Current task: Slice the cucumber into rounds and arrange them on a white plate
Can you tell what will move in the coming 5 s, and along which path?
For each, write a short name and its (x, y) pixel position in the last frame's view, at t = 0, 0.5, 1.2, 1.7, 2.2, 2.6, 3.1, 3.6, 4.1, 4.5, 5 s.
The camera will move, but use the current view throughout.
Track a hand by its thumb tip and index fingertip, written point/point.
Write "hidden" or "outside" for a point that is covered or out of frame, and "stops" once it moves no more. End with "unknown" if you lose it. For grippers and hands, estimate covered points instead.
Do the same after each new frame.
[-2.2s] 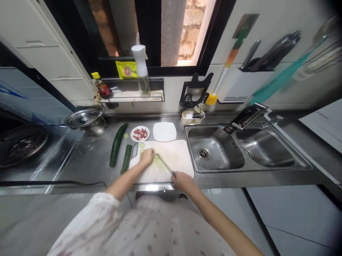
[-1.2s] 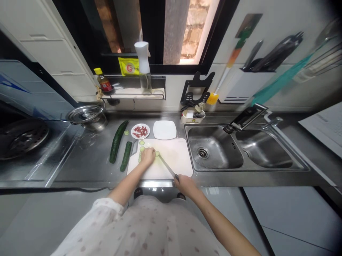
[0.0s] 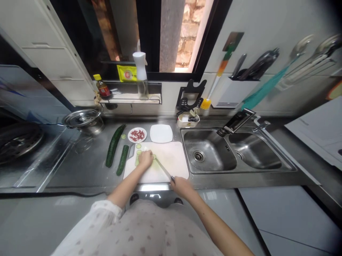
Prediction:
black-handled kitchen knife: (166, 171) (168, 166) (172, 161) (171, 162) stops
round cucumber slice: (154, 156) (154, 156) (141, 166) (138, 165) stops
round cucumber slice: (139, 146) (139, 146) (139, 146) (139, 146) (139, 146) (139, 146) (139, 146) (141, 146) (154, 154) stops
left hand: (152, 156)/(151, 155) (152, 155)/(152, 155) (140, 165)/(138, 166) (135, 165)/(136, 165) (135, 165)/(136, 164) (137, 150)/(136, 148) (138, 147)/(137, 146) (139, 146)/(139, 143) (152, 156)/(152, 152) (151, 157)/(152, 153) (151, 158)/(152, 155)
right hand: (172, 181)/(174, 183) (173, 176)/(176, 179) (175, 170)/(177, 173) (174, 171)/(177, 175) stops

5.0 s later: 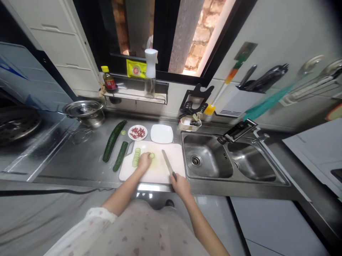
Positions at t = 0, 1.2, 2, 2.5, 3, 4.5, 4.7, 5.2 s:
black-handled kitchen knife: (169, 165) (162, 171) (160, 168) (159, 167) (160, 168) stops
right hand: (171, 175)/(174, 178) (167, 181)/(169, 183) (164, 177)/(166, 179) (164, 177)/(166, 179) (165, 177)/(167, 179) (165, 177)/(167, 179) (165, 176)/(167, 178) (167, 180)/(168, 182)

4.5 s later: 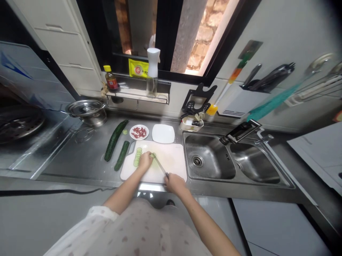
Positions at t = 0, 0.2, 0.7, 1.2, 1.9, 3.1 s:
black-handled kitchen knife: (161, 167) (161, 167) (162, 169) (163, 171) (164, 171) (176, 163)
round cucumber slice: (153, 155) (153, 155) (153, 155) (153, 155) (145, 164) (136, 166)
left hand: (150, 156)/(151, 154) (150, 157)/(151, 154) (151, 157)/(151, 154) (151, 157)/(151, 155) (145, 163)/(142, 164) (134, 165)/(133, 167)
right hand: (166, 177)/(168, 179) (166, 176)/(168, 178) (168, 180)/(169, 182) (169, 183)/(171, 185) (169, 182)/(171, 185) (177, 171)/(178, 177)

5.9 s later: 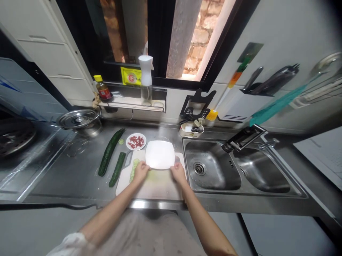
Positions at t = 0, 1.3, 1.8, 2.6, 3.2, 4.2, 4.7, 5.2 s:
square white plate: (160, 154) (156, 170) stops
round cucumber slice: hidden (132, 181) (132, 181) (132, 181) (133, 180) (148, 173) (148, 174) (147, 167)
left hand: (149, 166)/(148, 166) (145, 184)/(142, 183) (145, 184)/(142, 184) (133, 181)/(129, 181) (134, 179)/(131, 180) (144, 169)/(141, 170) (147, 169)/(148, 173) (150, 170)/(149, 167)
right hand: (172, 167)/(172, 165) (169, 185)/(170, 184) (168, 185)/(170, 184) (169, 185)/(170, 184) (169, 185)/(170, 184) (152, 168)/(150, 170) (151, 174)/(148, 174) (152, 172)/(150, 173)

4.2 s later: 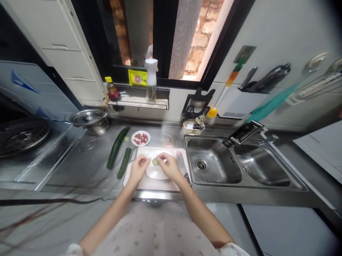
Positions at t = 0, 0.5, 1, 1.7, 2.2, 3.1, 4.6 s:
round cucumber slice: (155, 161) (155, 162) (154, 157) (158, 157) (158, 157) (158, 156) (159, 154)
left hand: (151, 159)/(148, 161) (153, 159)/(155, 163) (156, 160)/(155, 158) (159, 158)/(157, 157) unknown

